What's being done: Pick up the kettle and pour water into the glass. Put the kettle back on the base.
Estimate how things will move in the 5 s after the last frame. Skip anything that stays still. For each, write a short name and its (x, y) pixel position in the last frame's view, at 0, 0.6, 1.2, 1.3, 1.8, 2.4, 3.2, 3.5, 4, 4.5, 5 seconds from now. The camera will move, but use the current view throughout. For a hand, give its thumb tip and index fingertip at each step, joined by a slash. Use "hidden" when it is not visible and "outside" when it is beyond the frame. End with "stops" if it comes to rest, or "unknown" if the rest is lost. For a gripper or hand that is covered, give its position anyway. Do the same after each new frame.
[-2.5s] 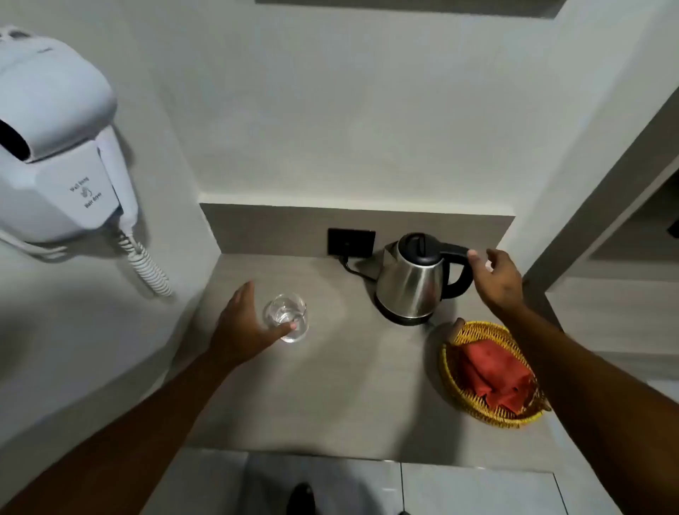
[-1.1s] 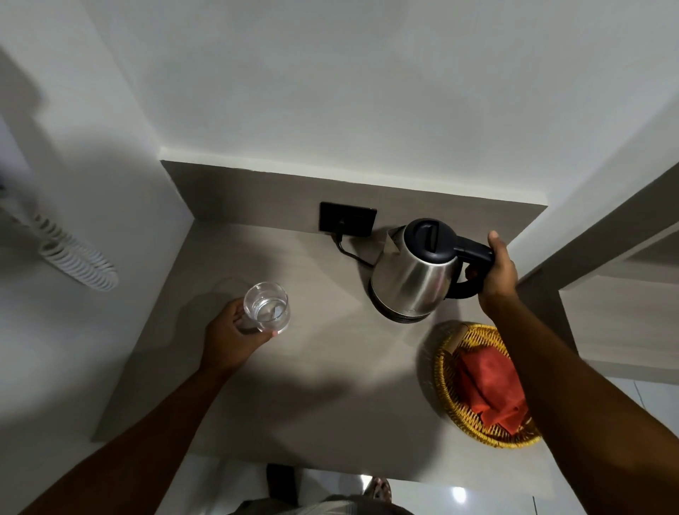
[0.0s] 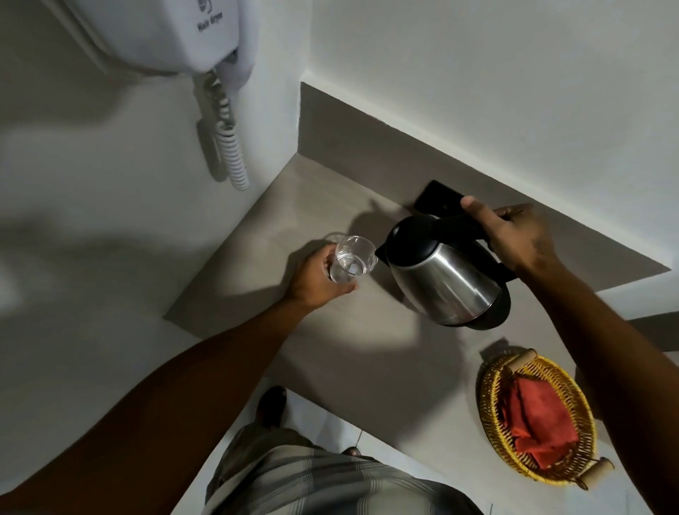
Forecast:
stainless steel electric kettle: (440, 272) (434, 257) (435, 254) (435, 253) (431, 247) (433, 242) (431, 243) (431, 243) (430, 242) (430, 243) (428, 259)
left hand: (355, 288)/(341, 253) (356, 289)/(342, 258) (354, 289)/(342, 262) (354, 289)/(342, 262) (356, 290)/(343, 258) (356, 290)/(345, 256) (356, 290)/(344, 256) (356, 290)/(344, 256) (357, 289)/(345, 255) (355, 291)/(345, 257) (341, 307)/(328, 266)
right hand: (464, 195)/(471, 234) (412, 181)/(443, 216) (394, 184)/(431, 203) (389, 183)/(426, 202) (372, 182)/(423, 200) (370, 180)/(423, 194) (369, 180)/(422, 196) (369, 179)/(419, 193) (369, 177)/(420, 194) (368, 177)/(417, 193) (456, 182)/(467, 226)

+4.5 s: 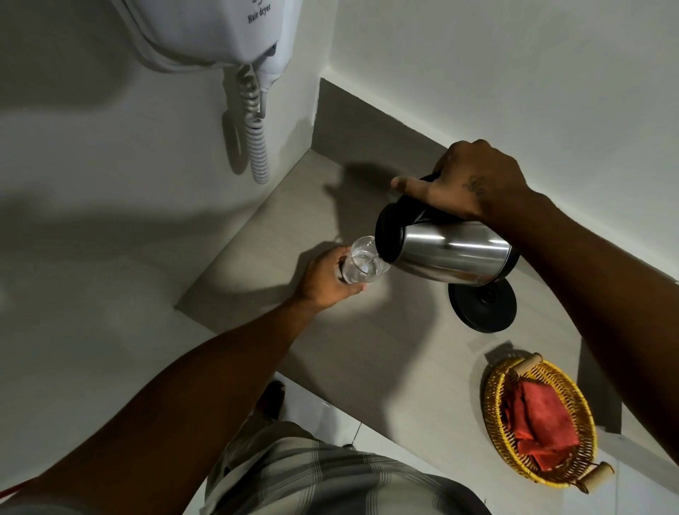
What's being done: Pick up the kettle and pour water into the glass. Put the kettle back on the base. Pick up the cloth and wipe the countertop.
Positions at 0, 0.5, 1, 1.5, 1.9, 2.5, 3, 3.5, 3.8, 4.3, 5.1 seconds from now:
stainless steel electric kettle: (447, 244) (446, 259) (535, 277) (535, 278) (521, 276) (517, 287) stops
red cloth: (541, 424) (541, 424) (541, 424) (541, 424) (541, 424) (541, 424) (541, 424) (541, 424) (541, 424) (546, 418) (448, 363)
left hand: (366, 289)/(357, 255) (352, 304)/(339, 263) (350, 314)/(324, 274) (341, 321)/(327, 273) (341, 321)/(327, 273) (339, 321)/(326, 274) (347, 321)/(328, 274) (344, 320)/(325, 273) (336, 322)/(323, 277) (369, 304)/(351, 270) (388, 286)/(365, 247)
right hand: (392, 176)/(438, 194) (479, 185)/(486, 229) (637, 276)/(608, 292) (623, 283)/(595, 293) (606, 282)/(584, 292) (602, 295)/(579, 300) (608, 293)/(589, 299) (621, 301)/(589, 302) (537, 402)/(567, 400) (509, 401)/(541, 385) (423, 388)/(434, 349)

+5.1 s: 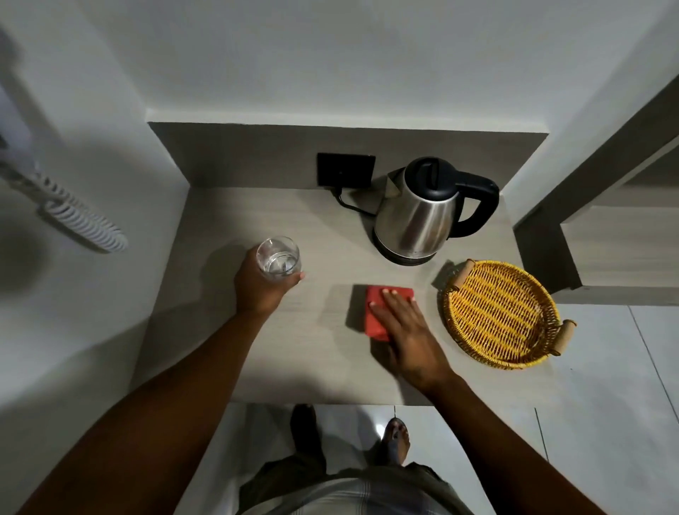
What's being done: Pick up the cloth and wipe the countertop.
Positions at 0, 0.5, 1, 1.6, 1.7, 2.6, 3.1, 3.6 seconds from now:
clear drinking glass: (278, 259) (267, 253) (240, 255) (243, 244) (241, 250) (281, 252) (272, 253) (275, 255)
red cloth: (388, 312) (376, 310) (320, 254) (334, 288) (337, 258) (329, 308) (325, 317) (504, 297)
left hand: (306, 274)/(272, 251) (291, 272)/(258, 241) (264, 272)/(230, 238) (266, 263)/(232, 231) (264, 269)/(230, 236) (299, 271)/(273, 239) (294, 273)/(266, 242) (292, 279)/(268, 258)
right hand: (381, 345)/(374, 306) (342, 321)/(361, 292) (283, 278)/(297, 249) (318, 315)/(320, 287) (319, 286)/(323, 259) (323, 329)/(319, 314) (322, 319)/(336, 302) (501, 301)/(515, 300)

